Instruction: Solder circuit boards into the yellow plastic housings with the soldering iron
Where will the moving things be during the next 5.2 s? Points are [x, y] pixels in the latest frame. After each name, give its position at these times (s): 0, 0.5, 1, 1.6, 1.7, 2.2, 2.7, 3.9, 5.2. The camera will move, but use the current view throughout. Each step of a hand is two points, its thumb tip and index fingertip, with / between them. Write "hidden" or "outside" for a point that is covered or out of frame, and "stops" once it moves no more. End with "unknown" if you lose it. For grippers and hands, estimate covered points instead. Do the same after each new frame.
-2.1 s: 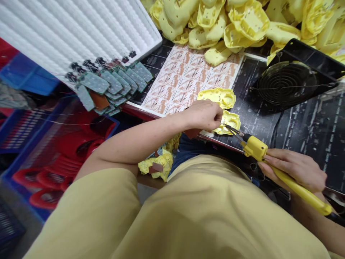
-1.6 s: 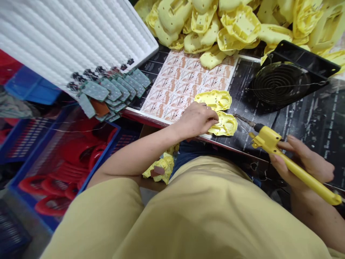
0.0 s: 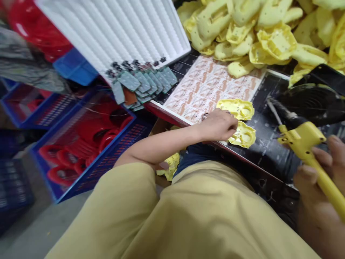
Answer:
yellow soldering iron: [310, 153] [259, 120] [266, 122] [278, 124] [274, 126] [261, 116] [316, 148] [288, 148] [284, 156]
yellow plastic housing: [236, 109] [236, 109] [236, 109] [236, 109] [236, 109] [240, 110] [245, 118] stops
green and brown circuit board: hidden hidden [188, 24] [238, 131] [236, 131] [201, 115] hidden hidden hidden
left hand: [232, 129]/[232, 132] [178, 78]/[184, 79] [183, 24]/[179, 15] [244, 110]/[244, 116] [247, 104]/[247, 115] [232, 105]/[235, 105] [240, 112]/[240, 114] [238, 112]/[238, 114] [235, 116]/[235, 118]
right hand: [294, 158]/[327, 144] [246, 122]/[243, 118] unknown

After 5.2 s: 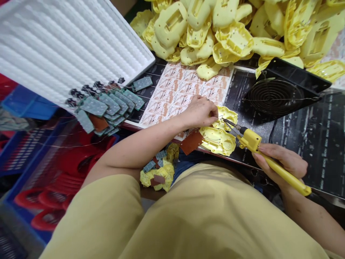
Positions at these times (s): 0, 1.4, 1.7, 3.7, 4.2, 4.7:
yellow soldering iron: [263, 151] [274, 149] [273, 144] hidden hidden [288, 137]
yellow plastic housing: [234, 39] [234, 39] [234, 39] [234, 39] [231, 84] [227, 130]
yellow plastic housing: [224, 55] [224, 55] [224, 55] hidden hidden [216, 117]
left hand: [213, 119]/[214, 120] [214, 118]/[214, 120] [213, 118]/[215, 111] [186, 108]/[192, 101] [228, 62]/[248, 38] [203, 122]/[221, 120]
right hand: [252, 152]/[256, 153] [262, 149]/[273, 139] [263, 146]/[286, 135] unknown

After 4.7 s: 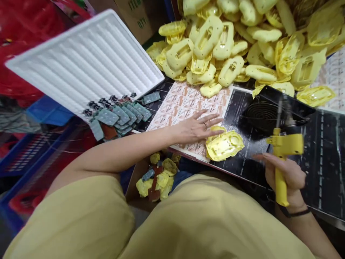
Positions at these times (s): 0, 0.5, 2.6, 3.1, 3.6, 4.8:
yellow soldering iron: [281, 155] [259, 159] hidden hidden hidden [255, 156]
yellow plastic housing: [225, 145] [232, 155] [213, 163] [213, 163] [213, 163] [221, 153]
yellow plastic housing: [216, 132] [217, 142] [218, 138] [216, 132] stops
green and brown circuit board: [151, 98] [151, 98] hidden hidden [220, 135] hidden
left hand: [204, 137]/[220, 135] [205, 139]/[214, 134] [206, 134]/[215, 137] [195, 137]/[195, 124] [190, 141]/[200, 134] [216, 147]/[218, 149]
right hand: [259, 156]/[260, 156] [238, 165]/[238, 164] unknown

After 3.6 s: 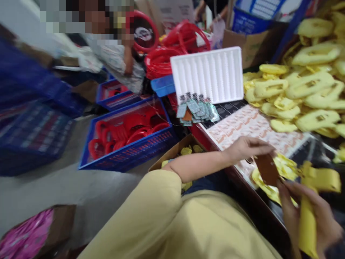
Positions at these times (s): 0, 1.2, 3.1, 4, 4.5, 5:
yellow soldering iron: hidden [343, 214] hidden outside [313, 213] hidden
yellow plastic housing: [270, 189] [280, 187] [280, 188] [283, 189] [287, 189] [281, 193]
left hand: [280, 156]/[274, 156] [273, 177]/[274, 180] [269, 180]/[264, 181] [268, 180]/[264, 182] [272, 181]/[265, 181] [268, 182]/[263, 183]

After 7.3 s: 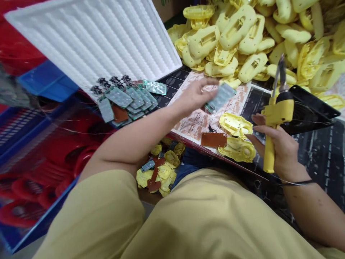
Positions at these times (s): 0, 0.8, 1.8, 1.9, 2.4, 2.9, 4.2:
yellow soldering iron: [274, 122] [268, 137] [324, 169] [307, 174] [277, 168] [289, 168] [293, 163]
yellow plastic housing: [236, 125] [236, 125] [241, 133] stops
green and brown circuit board: [221, 97] [241, 139] hidden hidden hidden hidden hidden
left hand: [224, 90]/[218, 87] [254, 113]/[242, 119] [232, 129]/[233, 130] stops
right hand: [248, 135]/[250, 128] [244, 144]/[250, 143] [304, 173]/[332, 157] [293, 172]/[318, 159] [264, 169]/[272, 169] [275, 165]/[284, 162] [277, 161]/[287, 165]

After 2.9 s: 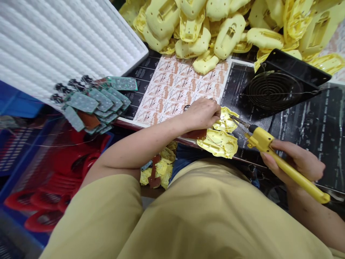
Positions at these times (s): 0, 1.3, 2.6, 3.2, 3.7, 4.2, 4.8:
yellow soldering iron: [272, 153] [278, 145] [286, 150] [288, 145] [288, 144] [276, 136] [263, 128]
yellow plastic housing: [205, 63] [205, 63] [205, 63] [210, 79] [215, 96] [220, 116] [236, 130]
yellow plastic housing: hidden hidden hidden hidden hidden [210, 93] [214, 111]
yellow plastic housing: hidden hidden hidden hidden [192, 47] [198, 70] [190, 76]
yellow plastic housing: hidden hidden hidden hidden hidden [170, 30] [170, 58]
left hand: [215, 117]/[216, 119] [213, 115]/[217, 117] [174, 128]/[171, 100] [202, 64]/[210, 42] [182, 47]/[191, 37] [201, 108]/[213, 104] [188, 84]/[194, 70]
right hand: [259, 150]/[267, 146] [262, 145]/[273, 148] [273, 145]/[286, 140] [276, 143]/[287, 137] [276, 143]/[286, 138] unknown

